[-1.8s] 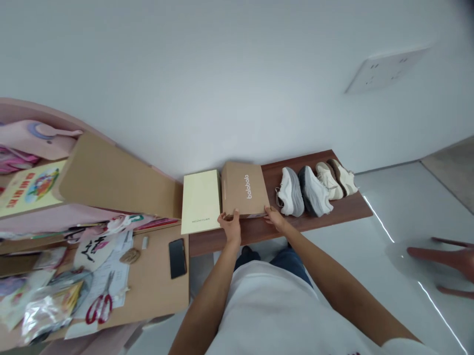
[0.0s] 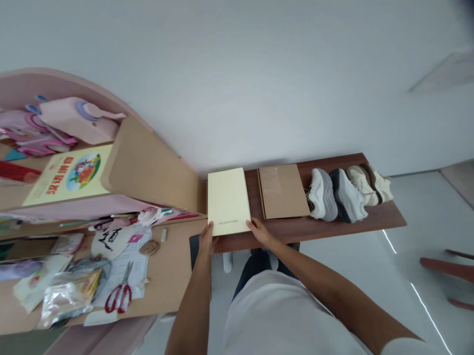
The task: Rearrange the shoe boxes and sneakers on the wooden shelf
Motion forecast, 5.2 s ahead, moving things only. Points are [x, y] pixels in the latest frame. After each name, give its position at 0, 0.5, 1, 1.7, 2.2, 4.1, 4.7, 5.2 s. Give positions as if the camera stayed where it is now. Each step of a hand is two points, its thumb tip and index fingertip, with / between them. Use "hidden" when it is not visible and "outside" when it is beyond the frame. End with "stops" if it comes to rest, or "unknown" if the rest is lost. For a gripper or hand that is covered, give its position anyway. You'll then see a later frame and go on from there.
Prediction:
right hand: [246, 220]/[244, 220] [234, 247]/[230, 226] [244, 243]/[243, 223] [282, 216]/[284, 201] [254, 228]/[254, 214] [246, 210]/[245, 210] [246, 210]/[244, 213] unknown

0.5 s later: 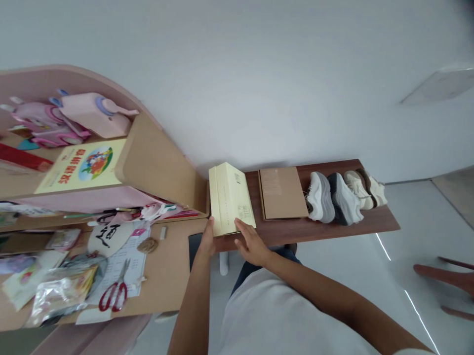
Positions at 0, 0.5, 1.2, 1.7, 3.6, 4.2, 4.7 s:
right hand: [234, 243]/[231, 223] [244, 241]/[243, 221] [281, 216]/[284, 201] [254, 226]/[254, 213] [246, 209]/[245, 209] [246, 208]/[244, 212] unknown

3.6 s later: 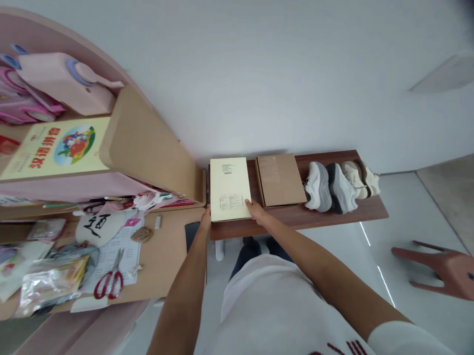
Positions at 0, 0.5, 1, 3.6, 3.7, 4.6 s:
left hand: [212, 204]/[216, 204] [212, 206]/[209, 201] [217, 206]/[202, 200] unknown

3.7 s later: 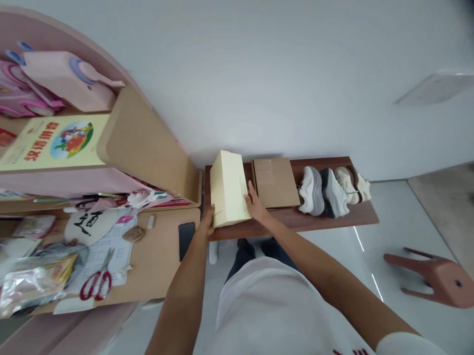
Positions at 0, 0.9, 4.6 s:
left hand: [215, 204]/[221, 206] [211, 203]/[207, 200] unknown

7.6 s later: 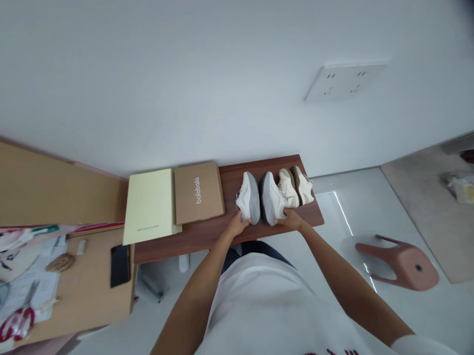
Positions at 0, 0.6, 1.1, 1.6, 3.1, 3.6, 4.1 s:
white sneaker with gray sole: [249, 197] [241, 186] [234, 185] [234, 183] [235, 188] stops
white sneaker with gray sole: [272, 198] [263, 186] [257, 179] [256, 182] stops
small cream sneaker: [288, 187] [288, 187] [288, 187] [288, 187] [279, 177] [279, 174] hidden
small cream sneaker: [303, 185] [303, 185] [303, 185] [303, 185] [297, 172] stops
left hand: [250, 222]/[246, 216] [245, 208]/[243, 205] [242, 205]/[243, 202] [244, 206]/[242, 198] [283, 192]/[284, 184] [283, 191]/[282, 187] unknown
right hand: [277, 221]/[280, 218] [268, 208]/[269, 204] [258, 202]/[258, 200] [260, 204]/[260, 199] [300, 191]/[297, 187] [298, 190]/[294, 188] [297, 190]/[293, 188]

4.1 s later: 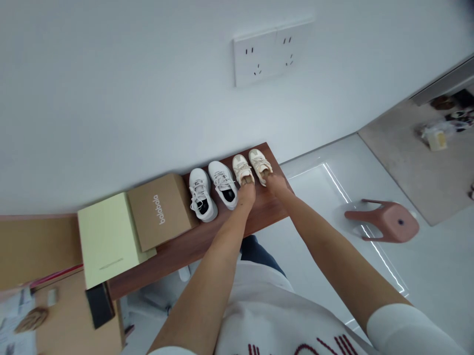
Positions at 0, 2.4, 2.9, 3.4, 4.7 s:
pale yellow shoe box: [109, 239] [77, 262] [61, 276] [77, 270] [77, 268]
brown balabala shoe box: [159, 211] [159, 211] [159, 211] [159, 211] [149, 238]
small cream sneaker: [260, 166] [255, 175] stops
right hand: [268, 183]/[265, 181] [117, 278]/[126, 266] [100, 281]/[112, 265] [133, 266]/[139, 261] [177, 237]/[180, 228]

